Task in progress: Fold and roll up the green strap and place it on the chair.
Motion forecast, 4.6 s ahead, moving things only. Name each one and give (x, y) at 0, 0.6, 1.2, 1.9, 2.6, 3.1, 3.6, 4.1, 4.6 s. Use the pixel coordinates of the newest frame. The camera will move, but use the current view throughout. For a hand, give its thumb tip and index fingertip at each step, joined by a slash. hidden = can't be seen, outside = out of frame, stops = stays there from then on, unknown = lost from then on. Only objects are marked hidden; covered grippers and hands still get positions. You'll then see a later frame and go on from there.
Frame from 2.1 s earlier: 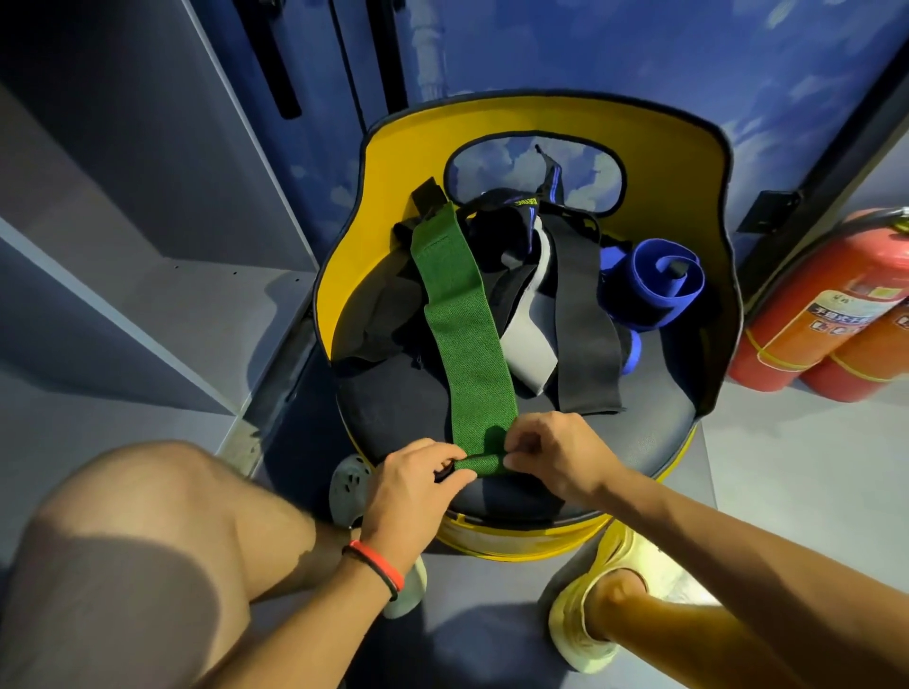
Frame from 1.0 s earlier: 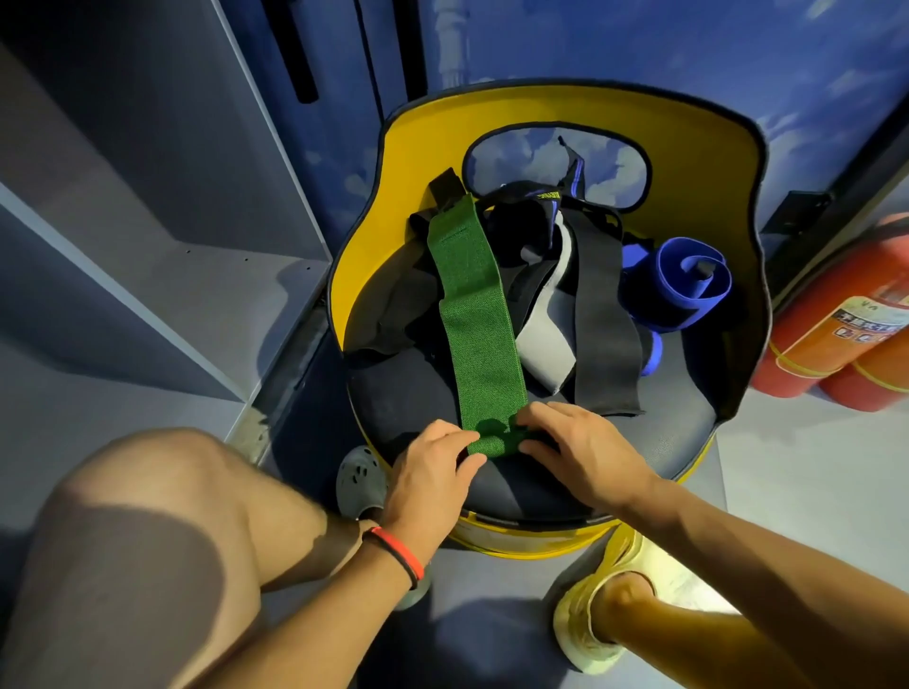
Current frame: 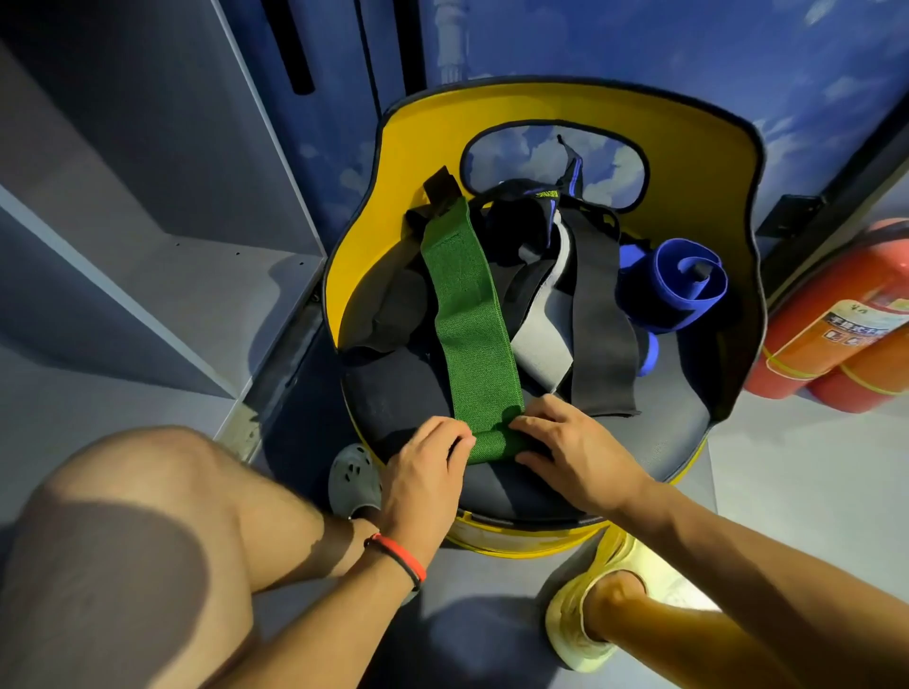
green strap: (473, 330) (466, 348) (459, 344) (457, 351) (457, 358) (454, 357) (457, 365) (456, 374) (455, 377)
left hand: (471, 435)/(470, 437) (479, 464)/(462, 447) (463, 421)/(447, 439) (470, 427)/(459, 439) (488, 454)/(462, 440) (482, 454)/(465, 429) (483, 464)/(464, 430) (481, 446)/(458, 452) (465, 411)/(440, 416)
right hand: (520, 459)/(513, 425) (513, 456)/(519, 440) (526, 440)/(509, 405) (521, 448)/(511, 422) (508, 437)/(529, 448) (507, 452)/(501, 436) (519, 459)/(505, 424) (515, 439)/(529, 426) (525, 463)/(497, 422)

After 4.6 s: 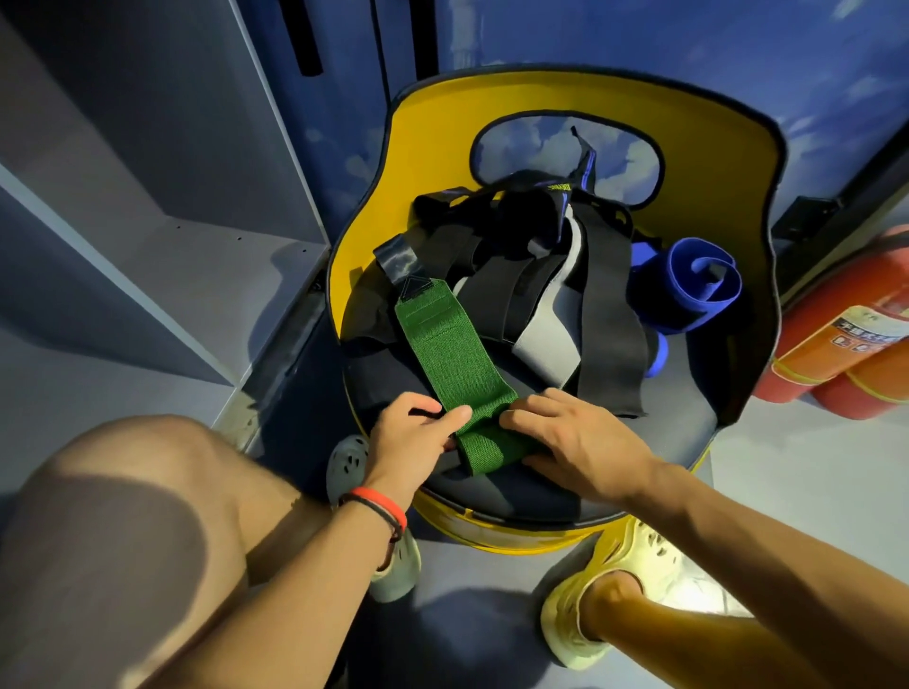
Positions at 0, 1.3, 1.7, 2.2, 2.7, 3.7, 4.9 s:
green strap: (460, 372) (487, 391) (492, 392) (501, 382) (494, 411) (481, 410) (482, 410)
left hand: (470, 407)/(444, 412) (473, 422)/(465, 448) (477, 420)/(468, 419) (473, 404)/(466, 434) (489, 424)/(456, 469) (456, 358)/(457, 358) (475, 408)/(467, 434)
right hand: (529, 462)/(502, 419) (504, 416)/(535, 420) (505, 416)/(543, 427) (512, 453)/(513, 411) (516, 420)/(553, 417) (531, 475)/(499, 417) (518, 468)/(492, 412)

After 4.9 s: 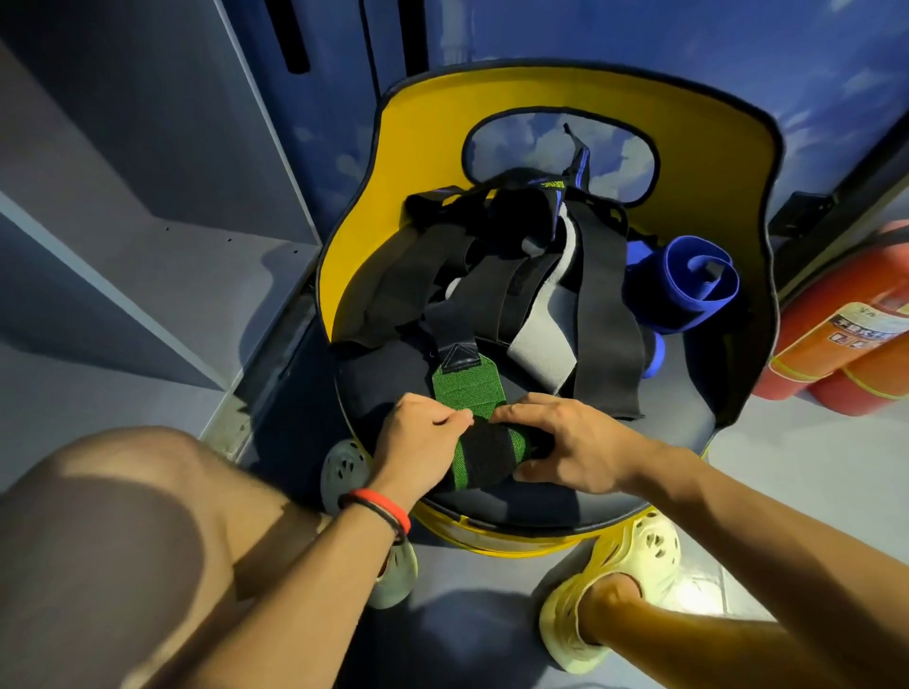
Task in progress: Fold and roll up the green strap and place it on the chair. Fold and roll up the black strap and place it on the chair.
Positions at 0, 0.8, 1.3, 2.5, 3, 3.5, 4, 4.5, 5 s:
green strap: (476, 415) (491, 429) (497, 452) (502, 426) (514, 429) (604, 325) (752, 327) (731, 324) (727, 322)
black strap with yellow logo: (606, 320) (606, 320) (606, 320) (606, 320) (606, 320) (606, 320) (599, 285) (574, 276) (532, 259)
grey strap: (543, 335) (543, 335) (543, 335) (543, 335) (543, 335) (543, 335) (542, 310) (518, 298) (481, 267)
left hand: (469, 412)/(461, 439) (478, 408)/(468, 420) (493, 456)/(482, 430) (507, 465)/(480, 393) (521, 469)/(511, 395) (611, 373)/(595, 317) (638, 413)/(660, 361) (576, 362)/(614, 339) (526, 345)/(563, 321)
right hand: (513, 474)/(487, 416) (511, 462)/(519, 415) (514, 431)/(529, 462) (523, 410)/(520, 393) (514, 412)/(509, 400) (586, 363)/(608, 300) (713, 374)/(735, 299) (711, 367)/(722, 295) (723, 363)/(733, 294)

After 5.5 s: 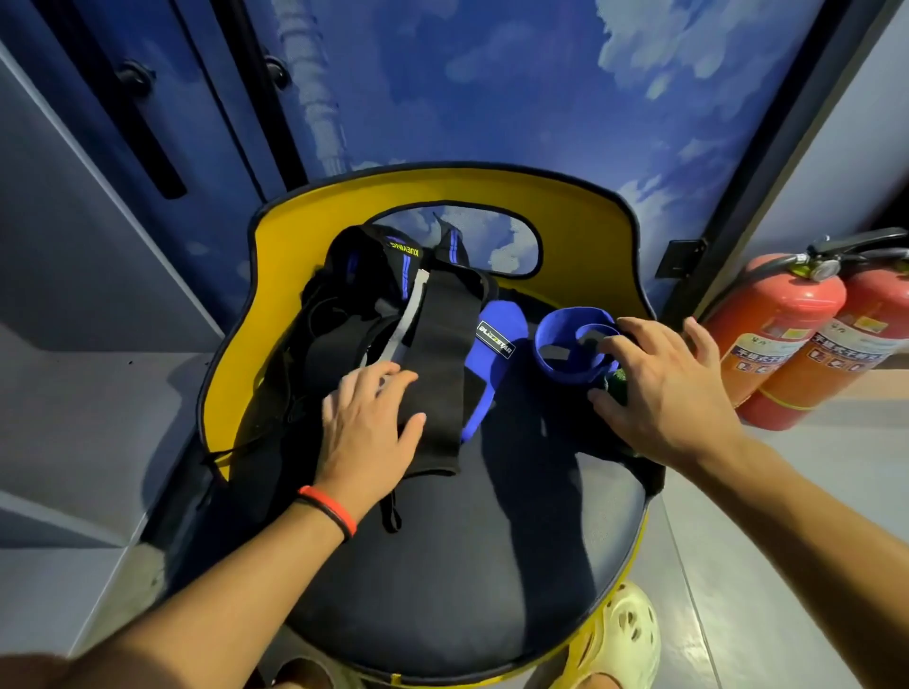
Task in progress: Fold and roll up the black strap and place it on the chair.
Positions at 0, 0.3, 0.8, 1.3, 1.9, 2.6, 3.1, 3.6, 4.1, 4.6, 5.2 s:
black strap with yellow logo: (438, 369) (441, 371) (482, 419) (454, 406) (497, 415) (502, 438) (499, 441) (476, 423) (479, 427) (495, 430) (488, 435)
second black strap with yellow logo: hidden hidden hidden hidden hidden hidden hidden hidden (335, 326) (419, 366) (419, 358)
black strap with blue stripes: (381, 266) (381, 266) (381, 266) (381, 266) (381, 266) (381, 266) (381, 266) (381, 266) (349, 245) (376, 272) (392, 281)
left hand: (421, 414)/(412, 374) (424, 410)/(403, 364) (449, 461)/(474, 421) (433, 357)/(435, 345) (507, 439)/(527, 408) (486, 323)/(502, 301) (508, 421)/(510, 409) (379, 343)/(334, 311) (327, 282)/(350, 297) (419, 383)/(417, 328) (451, 392)/(484, 367)
right hand: (593, 396)/(601, 347) (499, 408)/(501, 400) (485, 329)/(471, 349) (462, 438)/(449, 428) (485, 344)/(482, 367) (495, 320)/(464, 336) (532, 275)/(500, 293) (513, 327)/(513, 324) (500, 335)/(497, 329) (514, 337)/(482, 335) (483, 346)/(457, 343)

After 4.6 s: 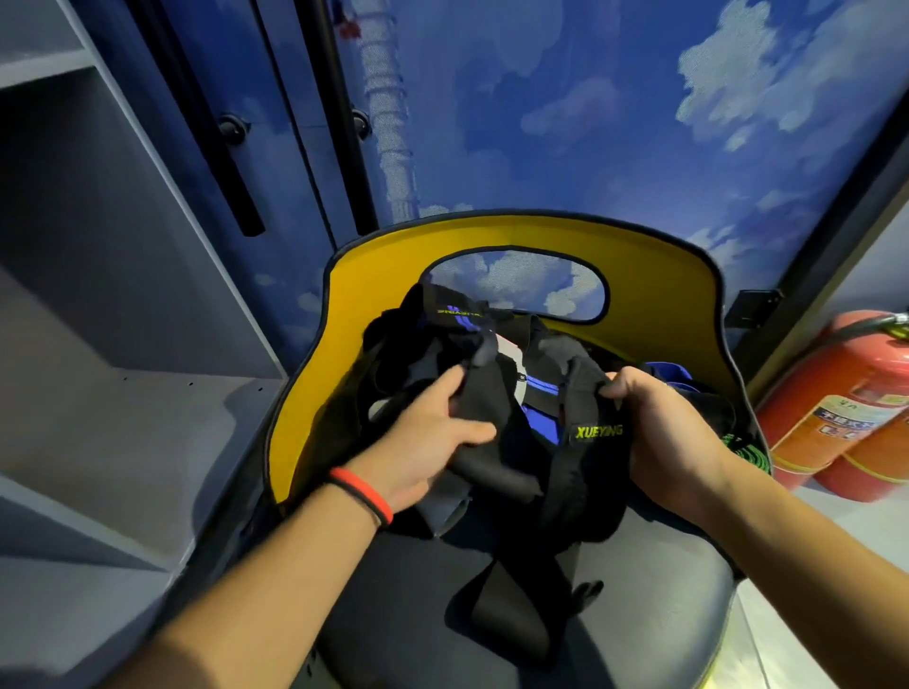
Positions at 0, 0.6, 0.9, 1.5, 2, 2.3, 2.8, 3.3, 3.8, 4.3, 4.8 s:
black strap with yellow logo: (575, 497) (565, 501) (570, 496) (690, 481) (654, 491) (597, 534) (618, 512) (613, 505) (607, 508) (578, 511) (565, 507)
second black strap with yellow logo: (490, 419) (500, 416) (510, 384) (549, 375) (521, 378) (506, 404) (523, 489) (512, 504) (508, 508) (511, 514) (509, 552)
black strap with blue stripes: (452, 321) (471, 332) (443, 327) (399, 320) (397, 355) stops
left hand: (491, 438)/(488, 379) (534, 456)/(570, 431) (475, 355)/(508, 299) (368, 320)/(373, 321) (494, 389)/(497, 438) (493, 359)/(492, 341) (523, 485)/(515, 402) (516, 447)/(517, 393) (504, 447)/(510, 379) (518, 387)/(517, 367) (530, 381)/(554, 382)
right hand: (599, 398)/(565, 394) (564, 405)/(533, 399) (595, 407)/(547, 389) (701, 379)/(704, 379) (648, 398)/(608, 386) (600, 419)/(570, 412) (633, 392)/(614, 379) (635, 374)/(607, 358) (626, 371)/(584, 373) (584, 377)/(567, 367) (578, 378)/(573, 359)

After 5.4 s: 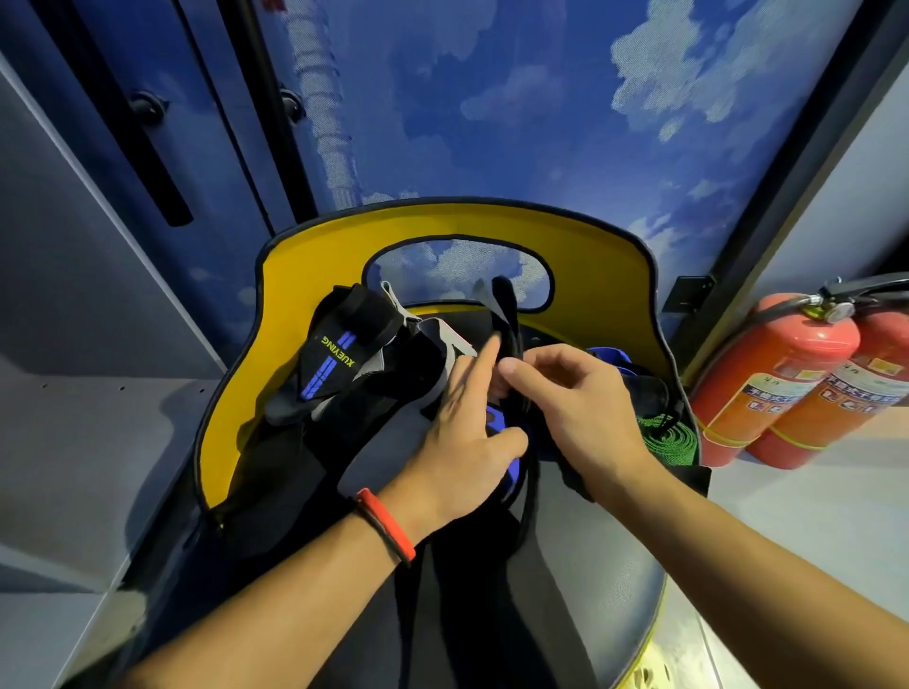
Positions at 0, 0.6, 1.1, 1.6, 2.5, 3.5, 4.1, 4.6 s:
black strap with yellow logo: (523, 497) (529, 478) (533, 524) (523, 566) (446, 572) (471, 546) (478, 535) (483, 562)
second black strap with yellow logo: (454, 568) (507, 493) (513, 552) (495, 600) (418, 607) (460, 561) (467, 548) (473, 575)
left hand: (515, 433)/(504, 337) (502, 329)/(497, 301) (512, 333)/(525, 304) (525, 356)/(549, 322) (456, 393)/(461, 350) (434, 376)/(447, 382) (467, 373)/(462, 358) (444, 519)/(437, 515)
right hand: (507, 358)/(508, 369) (555, 327)/(521, 298) (552, 341)/(542, 286) (578, 360)/(533, 387) (500, 387)/(468, 406) (496, 570)/(507, 614) (487, 581)/(512, 584) (502, 600)/(522, 596)

